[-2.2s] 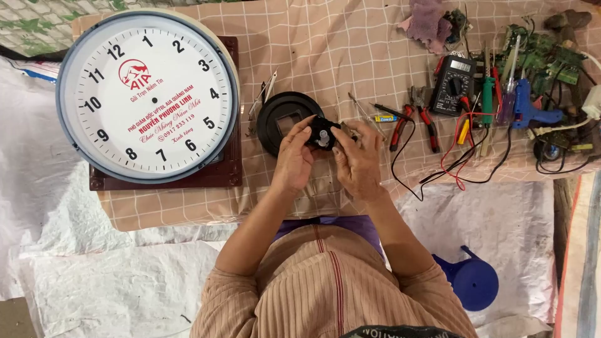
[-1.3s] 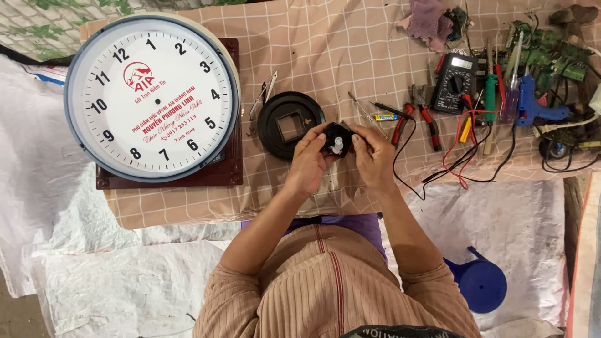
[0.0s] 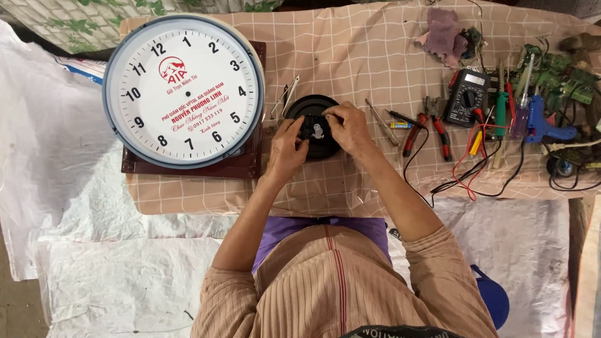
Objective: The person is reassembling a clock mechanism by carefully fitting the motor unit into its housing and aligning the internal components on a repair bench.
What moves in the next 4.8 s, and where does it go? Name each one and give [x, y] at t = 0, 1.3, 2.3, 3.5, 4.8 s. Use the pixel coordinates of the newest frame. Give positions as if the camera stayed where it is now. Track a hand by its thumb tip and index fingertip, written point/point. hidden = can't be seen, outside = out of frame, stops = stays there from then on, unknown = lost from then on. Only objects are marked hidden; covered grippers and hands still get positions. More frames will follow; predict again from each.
smoky translucent plastic cover: hidden hidden hidden [360, 138] [323, 137]
left hand: [305, 141]/[302, 115] [310, 140]/[305, 118] [311, 138]/[303, 119] [311, 141]/[303, 119] [312, 138]/[310, 127]
right hand: [329, 114]/[323, 111] [322, 133]/[317, 122] [323, 135]/[319, 122] [360, 148]/[366, 133] [336, 142]/[336, 123]

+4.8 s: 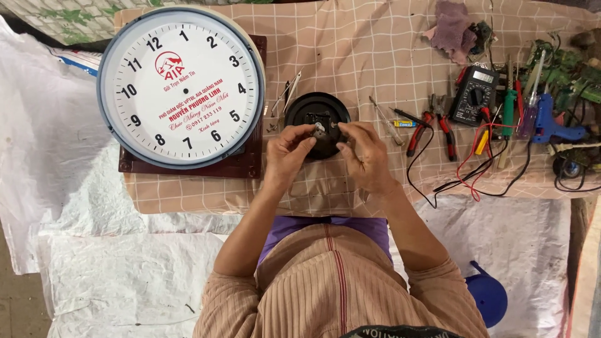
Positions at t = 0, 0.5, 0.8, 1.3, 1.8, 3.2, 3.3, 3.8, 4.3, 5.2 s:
left hand: [315, 137]/[312, 126] [317, 143]/[312, 123] [318, 144]/[316, 134] [313, 139]/[310, 136] [320, 140]/[306, 114] [317, 119]/[320, 108] [308, 122]/[310, 111] [298, 130]/[304, 122] [299, 128]/[302, 122] [306, 131]/[303, 124]
right hand: [340, 142]/[340, 123] [332, 146]/[330, 135] [332, 149]/[332, 140] [338, 146]/[339, 133] [332, 146]/[338, 124] [335, 135]/[335, 126] [335, 134]/[336, 126] [332, 130]/[335, 122] [329, 126]/[331, 118] [326, 125]/[328, 119]

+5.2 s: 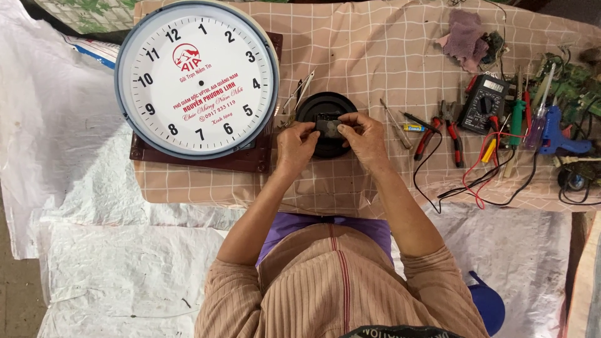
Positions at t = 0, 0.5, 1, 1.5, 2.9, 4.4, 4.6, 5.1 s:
black square clock movement: [328, 123] [328, 123] [328, 123] [328, 123] [328, 123] [331, 125] [331, 126] [340, 126]
left hand: [317, 130]/[314, 123] [317, 130]/[314, 124] [318, 129]/[315, 124] [319, 128]/[315, 125] [320, 126]/[316, 124] [323, 129]/[321, 112] [324, 130]/[323, 114] [332, 124]/[334, 106]
right hand: [337, 124]/[339, 119] [342, 124]/[342, 118] [338, 129]/[343, 120] [339, 128]/[344, 119] [339, 128]/[344, 118] [344, 131]/[345, 119] [343, 131]/[344, 119] [354, 135]/[366, 111]

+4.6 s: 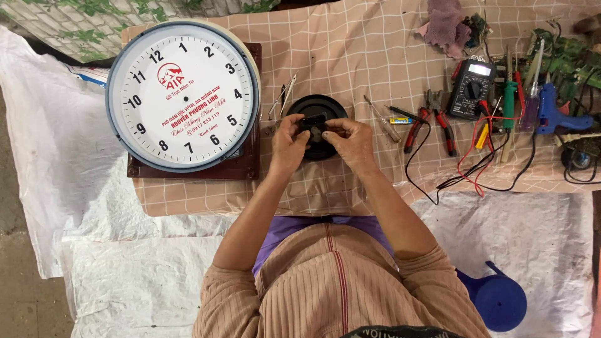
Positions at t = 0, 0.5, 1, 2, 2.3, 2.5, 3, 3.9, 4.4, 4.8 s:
black square clock movement: [315, 128] [321, 127] [327, 130] [342, 131] [344, 131] [346, 131] [346, 129] [344, 126] stops
smoky translucent plastic cover: [316, 133] [321, 130] [327, 132] [340, 132] [342, 132] [344, 132] [345, 130] stops
left hand: [307, 133]/[305, 117] [313, 126]/[313, 109] [316, 123]/[326, 107] [331, 119]/[346, 108] [332, 119]/[346, 109] [334, 123]/[351, 111] [335, 115]/[351, 101] [328, 117]/[344, 98] [338, 116]/[347, 100] [336, 115]/[344, 97]
right hand: [326, 132]/[326, 120] [333, 135]/[343, 110] [332, 143]/[337, 117] [339, 148]/[347, 125] [339, 149]/[349, 125] [340, 148]/[350, 123] [344, 144]/[354, 117] [345, 141]/[354, 116] [347, 131]/[348, 121] [348, 129]/[348, 124]

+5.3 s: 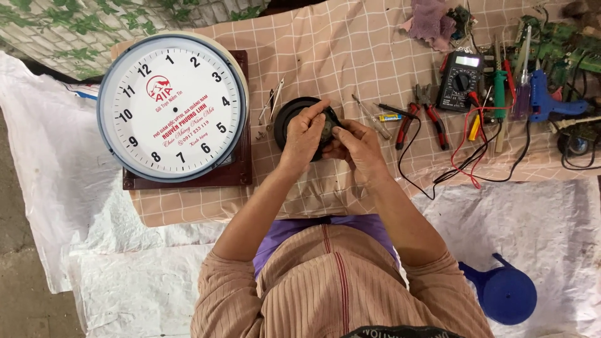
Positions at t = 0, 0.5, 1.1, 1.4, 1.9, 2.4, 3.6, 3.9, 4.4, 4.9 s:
black square clock movement: [330, 126] [332, 131] [339, 133] [339, 131] [337, 136] [351, 150] [339, 160] [333, 152] [324, 145] [327, 152]
smoky translucent plastic cover: [327, 129] [330, 130] [337, 133] [337, 131] [335, 138] [349, 152] [338, 163] [333, 154] [326, 147] [328, 155]
left hand: [321, 115]/[328, 99] [330, 119]/[335, 112] [329, 121]/[337, 110] [330, 119]/[338, 107] [330, 122]/[333, 108] [329, 134]/[346, 122] [340, 162]/[341, 138] [332, 156]/[329, 137] [322, 147]/[315, 132] [329, 155]/[324, 128]
right hand: [334, 129]/[331, 124] [333, 150]/[339, 119] [335, 149]/[343, 126] [337, 145]/[345, 122] [345, 143]/[346, 128] [368, 153]/[361, 136] [349, 164]/[343, 140] [344, 152]/[344, 133] [336, 152]/[336, 133] [339, 156]/[340, 145]

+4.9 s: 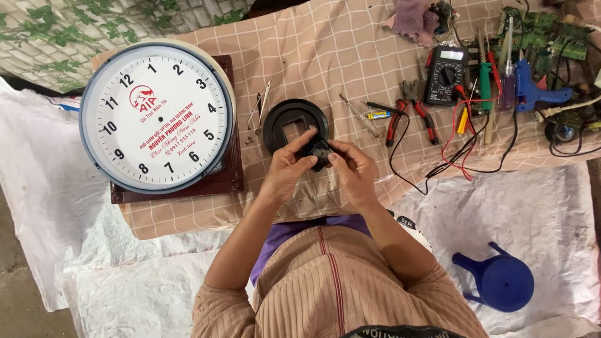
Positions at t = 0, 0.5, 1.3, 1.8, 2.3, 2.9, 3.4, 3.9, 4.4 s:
black square clock movement: [317, 153] [323, 155] [322, 147] [318, 130] [306, 139] [319, 134] [311, 138] [311, 144] [320, 151]
smoky translucent plastic cover: [319, 156] [324, 157] [321, 151] [317, 134] [308, 145] [317, 133] [309, 137] [308, 143] [317, 148]
left hand: [320, 156]/[314, 129] [323, 157]/[322, 134] [323, 149]/[321, 127] [315, 129]/[314, 126] [313, 138]/[308, 136] [311, 145]/[302, 122] [306, 145]/[300, 129] [310, 146]/[304, 134] [311, 147]/[310, 134]
right hand: [330, 156]/[331, 145] [339, 150]/[334, 142] [328, 142]/[326, 134] [325, 128]/[327, 122] [312, 128]/[303, 123] [325, 118]/[324, 111] [315, 125]/[312, 115] [318, 131]/[318, 123] [329, 127]/[318, 123]

